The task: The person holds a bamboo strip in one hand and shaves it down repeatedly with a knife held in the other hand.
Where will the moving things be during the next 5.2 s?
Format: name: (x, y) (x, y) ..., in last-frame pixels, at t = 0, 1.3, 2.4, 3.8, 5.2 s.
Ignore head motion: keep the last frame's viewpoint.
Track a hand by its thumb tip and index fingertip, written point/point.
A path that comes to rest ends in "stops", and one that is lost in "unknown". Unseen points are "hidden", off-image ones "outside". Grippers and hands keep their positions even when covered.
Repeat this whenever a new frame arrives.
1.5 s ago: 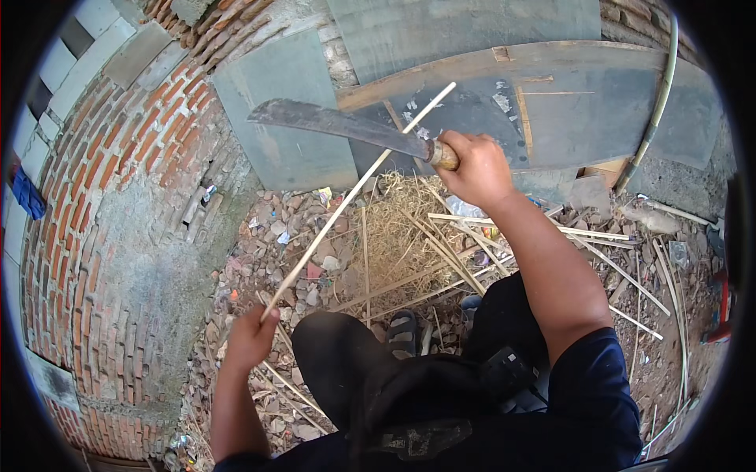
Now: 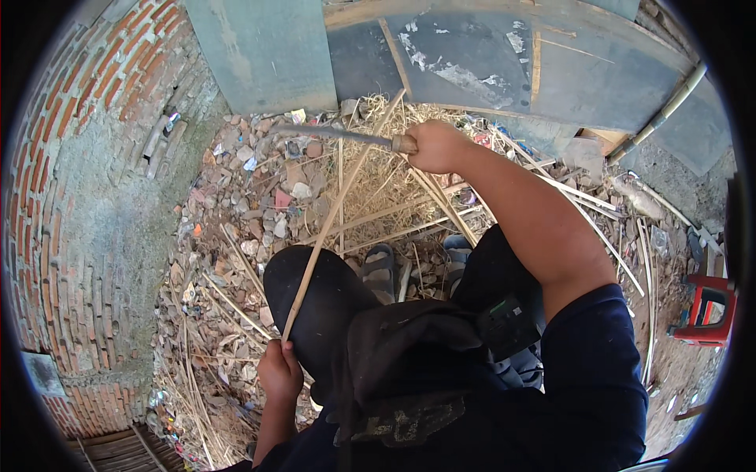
machete with wooden handle: (345, 135) (344, 141) (350, 133) (353, 128) (372, 101)
long thin bamboo strip: (334, 210) (333, 208) (333, 204) (333, 201) (327, 195)
right hand: (414, 156)/(416, 151) (413, 158)/(415, 155) (418, 156)/(420, 157) (422, 148)/(426, 147) (427, 128)/(434, 131)

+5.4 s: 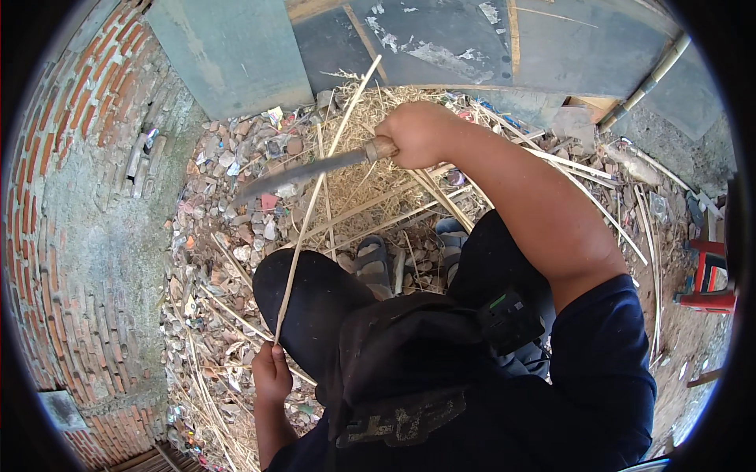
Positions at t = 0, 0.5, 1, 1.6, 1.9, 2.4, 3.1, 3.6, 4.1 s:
machete with wooden handle: (317, 168) (326, 163) (317, 156) (341, 125) (319, 157) (334, 117) (313, 168) (335, 115) (356, 91)
long thin bamboo strip: (315, 194) (321, 206) (314, 204) (325, 224) (320, 209) (317, 212) (317, 206) (315, 205) (320, 210)
left hand: (276, 344)/(280, 359) (281, 358)/(283, 372) stops
right hand: (402, 151)/(402, 147) (413, 142)/(408, 137) (406, 158)/(405, 150) (417, 139)/(418, 133) (405, 154)/(404, 147) (405, 143)/(409, 137) (398, 149)/(398, 143) (409, 136)/(411, 134) (424, 118)/(424, 110)

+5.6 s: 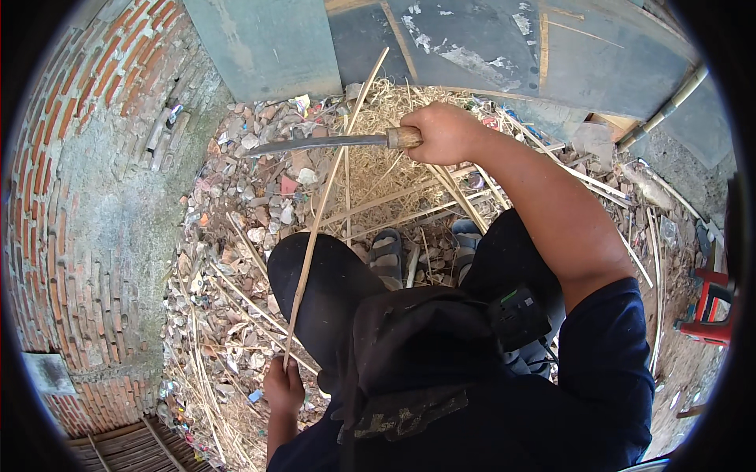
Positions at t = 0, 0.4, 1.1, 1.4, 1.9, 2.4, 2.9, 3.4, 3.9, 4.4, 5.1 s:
machete with wooden handle: (333, 142) (322, 199) (314, 180) (334, 139) (322, 158) (314, 193) (319, 169) (338, 140) (355, 127) (335, 152) (339, 138)
long thin bamboo strip: (324, 201) (352, 181) (342, 177) (346, 189) (337, 179) (336, 179) (331, 173) (337, 182) (347, 192) (335, 180) (339, 193)
left hand: (291, 361)/(288, 363) (303, 341)/(308, 354) (300, 338)/(306, 351) (301, 336)/(307, 348) (299, 337)/(303, 351) (292, 339)/(300, 356) (294, 339)/(301, 357) (295, 335)/(301, 353) (290, 335)/(292, 352) (292, 341)/(300, 356) (293, 337)/(299, 353)
right hand: (415, 151)/(415, 140) (404, 184)/(401, 174) (398, 177)/(395, 169) (407, 148)/(412, 145) (404, 166)/(400, 160) (397, 180)/(392, 172) (402, 174)/(401, 168) (417, 153)/(418, 148) (429, 142)/(430, 137) (417, 155)/(415, 148) (413, 157)/(415, 152)

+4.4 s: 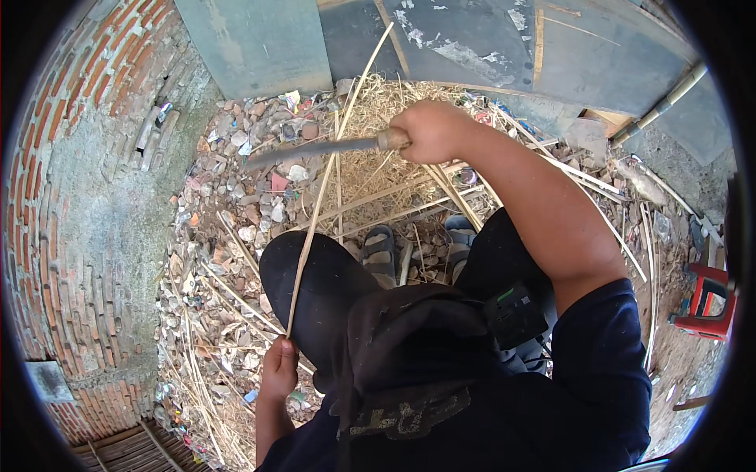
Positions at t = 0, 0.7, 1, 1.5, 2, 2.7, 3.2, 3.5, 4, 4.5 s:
machete with wooden handle: (326, 146) (331, 132) (325, 144) (319, 157) (304, 175) (306, 180) (303, 187) (306, 178) (325, 139) (311, 155)
long thin bamboo strip: (326, 175) (330, 188) (331, 177) (310, 174) (319, 174) (323, 184) (322, 189) (325, 186) (331, 192) (329, 183)
right hand: (411, 149)/(409, 142) (407, 151)/(408, 146) (403, 154)/(405, 151) (402, 159)/(400, 150) (391, 175)/(389, 167) (390, 179)/(389, 171) (390, 181)/(391, 174) (390, 171)/(392, 166) (402, 154)/(405, 147) (396, 160)/(399, 149)

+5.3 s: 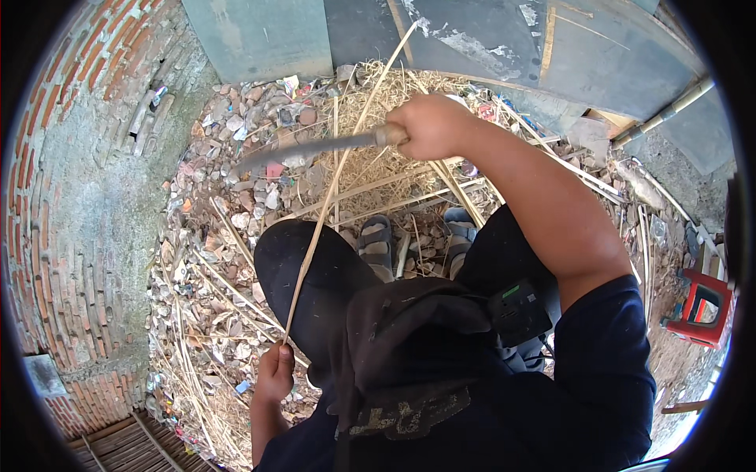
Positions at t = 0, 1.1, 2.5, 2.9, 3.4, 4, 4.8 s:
machete with wooden handle: (319, 146) (327, 35) (309, 127) (318, 92) (313, 133) (335, 118) (298, 185)
long thin bamboo strip: (334, 179) (334, 167) (335, 89) (342, 103) (339, 117) (340, 163) (313, 187)
left hand: (284, 346)/(291, 363) (285, 347)/(289, 357) (300, 242)/(299, 242) (324, 253)/(301, 246) (319, 253)/(299, 251) (289, 295)/(291, 301) (288, 314)/(290, 320)
right hand: (408, 144)/(411, 136) (373, 120)/(378, 117) (414, 130)/(410, 118) (410, 118)/(403, 107) (410, 124)/(406, 116) (423, 126)/(418, 118) (385, 174)/(383, 168)

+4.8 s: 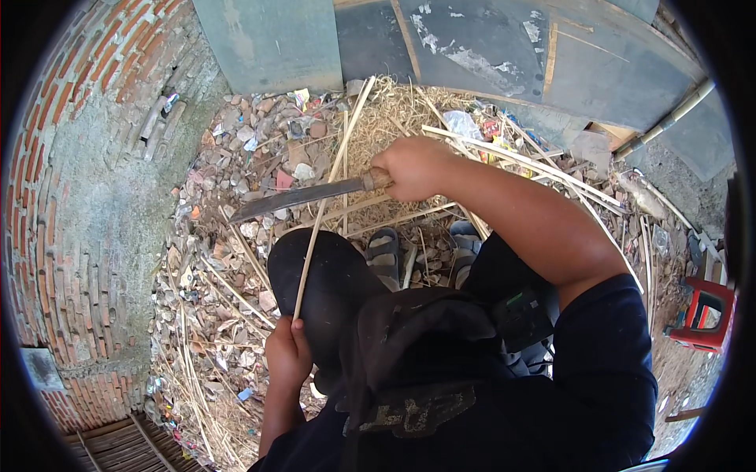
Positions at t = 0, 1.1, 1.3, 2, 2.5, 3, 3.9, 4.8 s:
machete with wooden handle: (311, 194) (330, 160) (314, 189) (319, 171) (322, 166) (332, 141) (314, 172) (317, 198)
right hand: (395, 186)/(393, 179) (413, 165)/(413, 158) (399, 173)/(397, 166) (406, 169)/(402, 165) (412, 160)/(410, 158) (414, 152)/(414, 148) (404, 166)/(399, 159) (398, 164)/(395, 167)

